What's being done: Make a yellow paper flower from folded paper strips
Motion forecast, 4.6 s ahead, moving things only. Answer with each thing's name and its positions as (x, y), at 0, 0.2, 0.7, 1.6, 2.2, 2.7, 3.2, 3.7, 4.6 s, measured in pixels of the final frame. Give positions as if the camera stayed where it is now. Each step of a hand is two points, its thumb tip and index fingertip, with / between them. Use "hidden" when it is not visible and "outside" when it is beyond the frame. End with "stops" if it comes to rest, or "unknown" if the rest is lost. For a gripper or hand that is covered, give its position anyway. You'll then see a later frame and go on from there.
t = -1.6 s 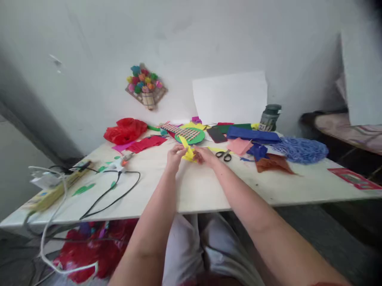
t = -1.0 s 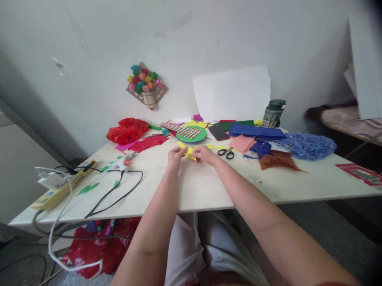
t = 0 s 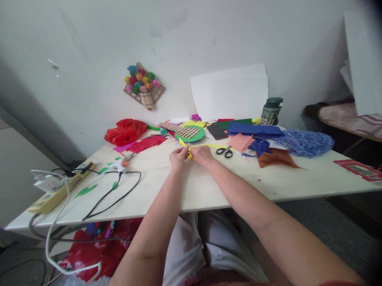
yellow paper strip: (186, 148) (185, 148) (192, 142) (203, 134) (196, 138) (190, 144) (189, 146) (184, 150) (185, 150)
left hand: (188, 145)/(187, 148) (186, 145)/(185, 150) (182, 154)/(180, 151) (185, 154)/(184, 152) (187, 153)/(187, 152) (189, 155)/(192, 153) (186, 152)/(188, 151) (185, 151)/(185, 150) (183, 152)/(187, 148)
right hand: (192, 151)/(193, 153) (190, 153)/(189, 155) (196, 146)/(196, 148) (202, 137)/(201, 140) (196, 141)/(194, 142) (192, 146)/(192, 149) (193, 145)/(192, 146) (190, 151)/(189, 151) (190, 151)/(189, 152)

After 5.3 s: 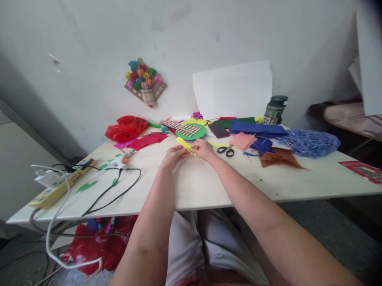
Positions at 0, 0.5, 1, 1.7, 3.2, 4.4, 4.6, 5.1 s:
right hand: (191, 149)/(191, 149) (191, 151)/(190, 151) (186, 148)/(184, 143) (189, 146)/(192, 149) (193, 141)/(197, 147) (192, 141)/(197, 146) (195, 138)/(198, 145) (198, 138)/(200, 145)

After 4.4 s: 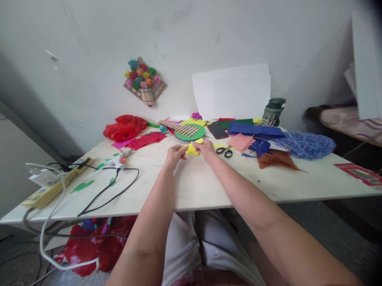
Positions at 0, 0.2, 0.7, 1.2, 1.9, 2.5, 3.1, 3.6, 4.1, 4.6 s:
yellow paper strip: (191, 147) (191, 145) (190, 145) (189, 146) (177, 150) (177, 150) (177, 150) hidden hidden hidden
yellow paper strip: hidden hidden hidden hidden (190, 149) (190, 149) (190, 145) (187, 142) (184, 147) (186, 147)
left hand: (189, 147)/(187, 151) (187, 146)/(184, 150) (187, 147)/(185, 149) (184, 147)/(182, 148) (171, 154)/(169, 154) (171, 155)/(172, 153) (175, 153)/(176, 152) (178, 146)/(178, 147) (182, 146)/(183, 147) (174, 143)/(175, 143)
right hand: (191, 142)/(196, 146) (194, 139)/(197, 146) (197, 139)/(199, 146) (195, 140)/(198, 146) (200, 143)/(199, 143) (199, 146)/(196, 146) (196, 149)/(194, 148) (194, 144)/(190, 144) (190, 148)/(189, 145) (193, 148)/(192, 149)

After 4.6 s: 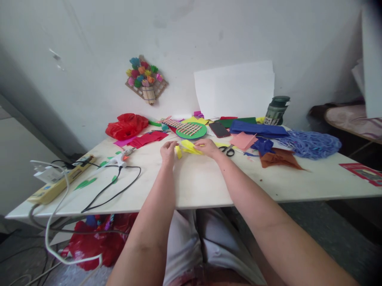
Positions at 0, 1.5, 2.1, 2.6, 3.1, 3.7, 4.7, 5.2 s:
left hand: (175, 141)/(177, 142) (179, 145)/(178, 144) (180, 147)/(179, 145) (181, 147)/(181, 145) (184, 147)/(184, 146) (183, 146)/(186, 146) (186, 149)/(185, 148) (185, 147)/(184, 145)

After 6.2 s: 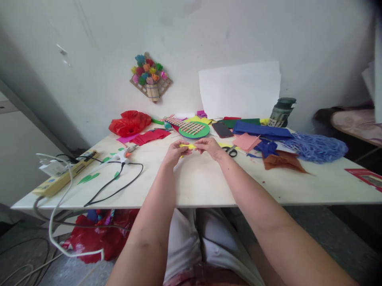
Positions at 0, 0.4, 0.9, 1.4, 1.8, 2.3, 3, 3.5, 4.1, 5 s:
yellow paper strip: (190, 147) (191, 147) (193, 146) (192, 146) (194, 148) (193, 147) (190, 146) (187, 145) (185, 139) (175, 153)
left hand: (188, 148)/(187, 144) (190, 147)/(189, 143) (188, 145)/(187, 143) (189, 146)/(188, 144) (192, 148)/(191, 144) (194, 147)/(190, 141) (191, 144)/(191, 148) (184, 139)/(183, 144) (190, 140)/(187, 145) (173, 150)/(171, 152)
right hand: (195, 145)/(194, 144) (194, 147)/(194, 145) (195, 149)/(194, 143) (196, 147)/(194, 143) (196, 144)/(197, 147) (195, 149)/(199, 152) (191, 148)/(195, 152) (190, 148)/(193, 152) (189, 143)/(192, 149) (214, 137)/(212, 138)

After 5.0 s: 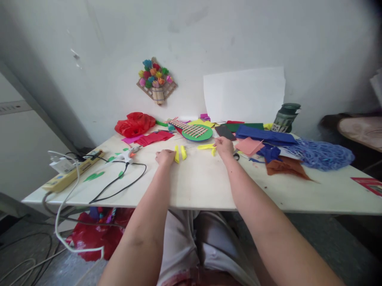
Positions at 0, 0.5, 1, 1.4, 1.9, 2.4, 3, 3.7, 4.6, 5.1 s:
yellow paper strip: (205, 147) (207, 147) (204, 139) (193, 139) (185, 146) (185, 147) (185, 147) (189, 149) (190, 152) (190, 152)
yellow paper strip: (214, 152) (214, 152) (214, 152) hidden hidden hidden (214, 151) (204, 143) (201, 154) (200, 155)
left hand: (176, 152)/(174, 154) (175, 150)/(172, 149) (175, 144)/(175, 145) (186, 145)/(185, 147) (185, 146)/(182, 145) (183, 148)/(181, 146) (183, 148)/(182, 146) (186, 149)/(184, 147) (189, 151)/(188, 150) (188, 151)/(188, 149)
right hand: (216, 141)/(214, 141) (219, 146)/(213, 143) (215, 145)/(207, 142) (205, 150)/(196, 143) (200, 152)/(190, 148) (207, 146)/(198, 143) (217, 149)/(212, 150) (207, 143)/(207, 143) (197, 151)/(197, 150) (197, 153)/(196, 151)

